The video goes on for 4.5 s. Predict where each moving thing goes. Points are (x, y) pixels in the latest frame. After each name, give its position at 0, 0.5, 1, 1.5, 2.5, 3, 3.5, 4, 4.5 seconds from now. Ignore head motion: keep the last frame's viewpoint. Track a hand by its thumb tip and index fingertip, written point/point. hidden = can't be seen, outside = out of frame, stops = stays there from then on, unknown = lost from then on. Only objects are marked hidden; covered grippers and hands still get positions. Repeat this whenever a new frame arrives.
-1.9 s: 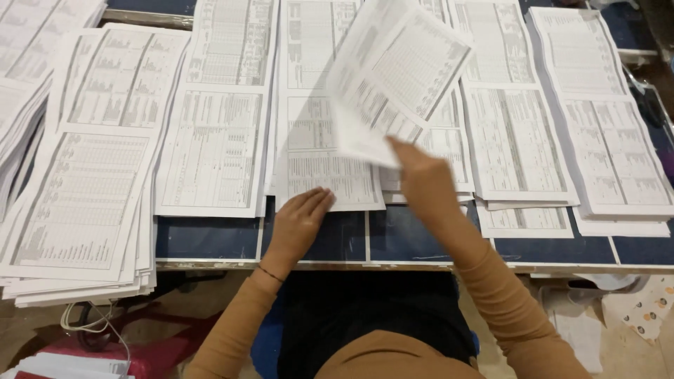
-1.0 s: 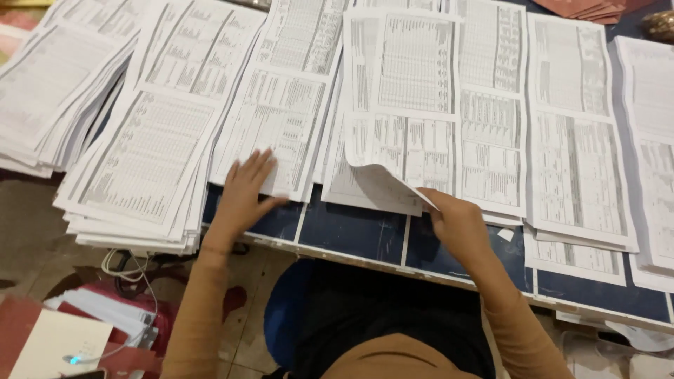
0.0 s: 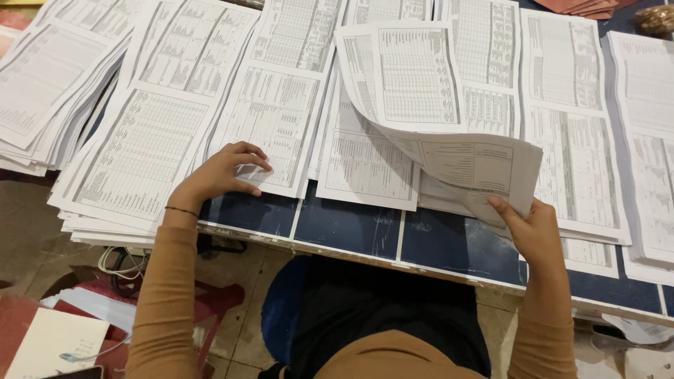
set of long printed forms: (423, 126) (423, 128) (423, 129) (425, 120) (367, 111) (321, 151) (391, 204) (458, 224) (465, 209)
left hand: (262, 194)/(271, 174) (254, 193)/(267, 173) (250, 179)/(258, 173) (251, 184)/(253, 173) (303, 242)/(316, 227) (350, 257)/(357, 255) (412, 250)/(404, 247) (311, 171)/(328, 172) (334, 190)/(324, 179)
right hand: (491, 198)/(496, 190) (491, 200)/(495, 191) (488, 203)/(492, 193) (496, 197)/(502, 186) (372, 203)/(352, 184) (362, 265)/(348, 238) (533, 243)/(500, 243) (614, 255)/(632, 230) (607, 266)/(627, 249)

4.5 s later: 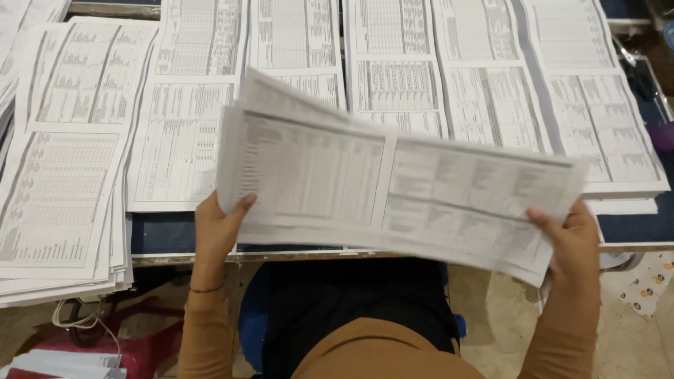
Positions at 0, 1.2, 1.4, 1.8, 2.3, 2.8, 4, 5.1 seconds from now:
set of long printed forms: (388, 187) (392, 202) (381, 227) (384, 227) (390, 172) (374, 214) (48, 139) hidden
set of long printed forms: (584, 72) (584, 72) (584, 72) (584, 72) (584, 72) (584, 72) (584, 72) (583, 85)
left hand: (253, 196)/(245, 186) (241, 204)/(240, 216) (245, 212)/(247, 222) (246, 221)/(248, 217) (266, 235)/(263, 221) (243, 226)/(242, 244) (57, 253)/(58, 269) (502, 176)/(515, 152)
right hand: (529, 214)/(545, 192) (531, 217)/(533, 198) (515, 220)/(513, 206) (507, 223)/(515, 207) (509, 234)/(524, 219) (513, 220)/(530, 207) (472, 199)/(460, 196) (608, 206)/(608, 183)

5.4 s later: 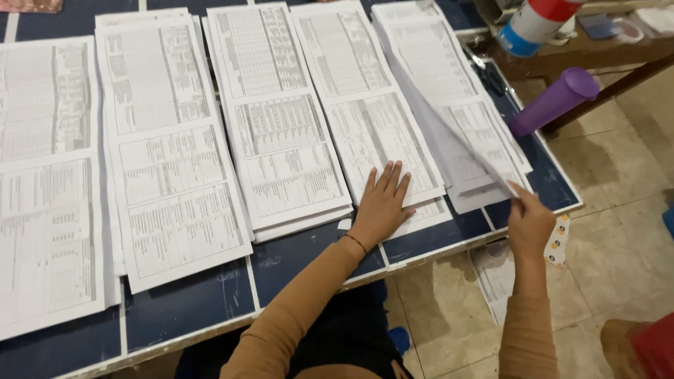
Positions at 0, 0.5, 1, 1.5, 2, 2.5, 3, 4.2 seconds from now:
set of long printed forms: (455, 103) (422, 104) (411, 129) (397, 122) (317, 111) (305, 125) stops
left hand: (414, 210)/(410, 175) (402, 215)/(407, 203) (397, 225)/(397, 222) (322, 227)/(308, 184) (295, 227)/(301, 226) (307, 236)/(290, 226) (294, 235)/(298, 230) (191, 280)/(186, 245)
right hand: (516, 196)/(508, 185) (431, 175)/(429, 174) (415, 233)/(409, 214) (455, 173)/(462, 177) (348, 174)/(328, 163) (331, 204)/(310, 192) (327, 204)/(309, 194) (352, 156)/(366, 155)

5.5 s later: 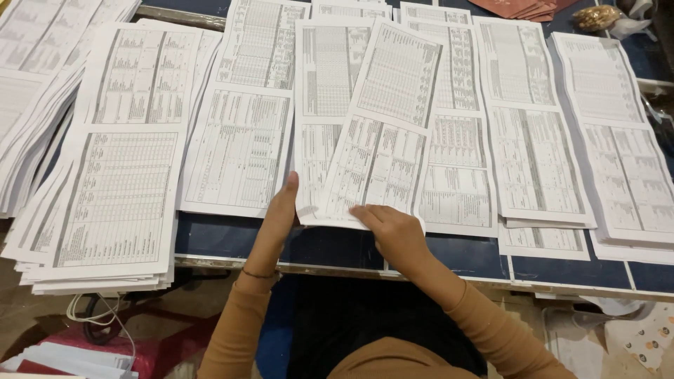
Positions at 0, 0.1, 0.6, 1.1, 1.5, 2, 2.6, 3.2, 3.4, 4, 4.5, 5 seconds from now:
set of long printed forms: (381, 123) (375, 124) (375, 124) (373, 118) (380, 121) (375, 132) (323, 128) (313, 162) (329, 185) (420, 218) (435, 195) (427, 224)
left hand: (300, 165)/(302, 183) (303, 171)/(293, 175) (339, 170)/(312, 144) (338, 172)/(324, 147) (249, 185)/(246, 157) (206, 199)/(213, 188) (321, 263)/(324, 257) (390, 295)/(395, 294) (366, 278)/(371, 262) (264, 183)/(275, 186) (271, 192)/(271, 186) (277, 230)/(263, 257)
right hand: (370, 219)/(353, 211) (369, 222)/(353, 216) (368, 229)/(352, 226) (377, 228)/(359, 220) (398, 220)/(377, 207) (412, 198)/(405, 189) (340, 199)/(320, 187) (377, 247)/(363, 235) (443, 238)/(425, 228) (588, 224)/(575, 207) (581, 246)/(597, 228) (567, 267)/(593, 248)

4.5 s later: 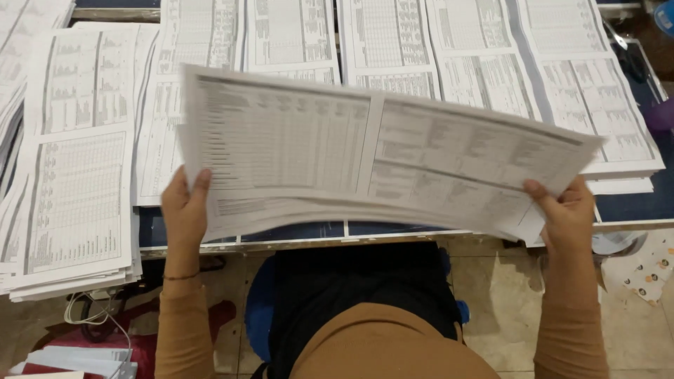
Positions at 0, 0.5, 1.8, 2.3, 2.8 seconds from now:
set of long printed forms: (374, 153) (373, 184) (292, 158) (58, 107) (62, 122)
left hand: (208, 172)/(212, 167) (224, 209)/(216, 237) (161, 189)/(165, 194) (23, 238)/(21, 247) (28, 242)/(23, 255)
right hand: (528, 184)/(545, 163) (518, 207)/(546, 185) (473, 176)/(466, 167) (466, 188)/(460, 181) (463, 190)/(456, 182)

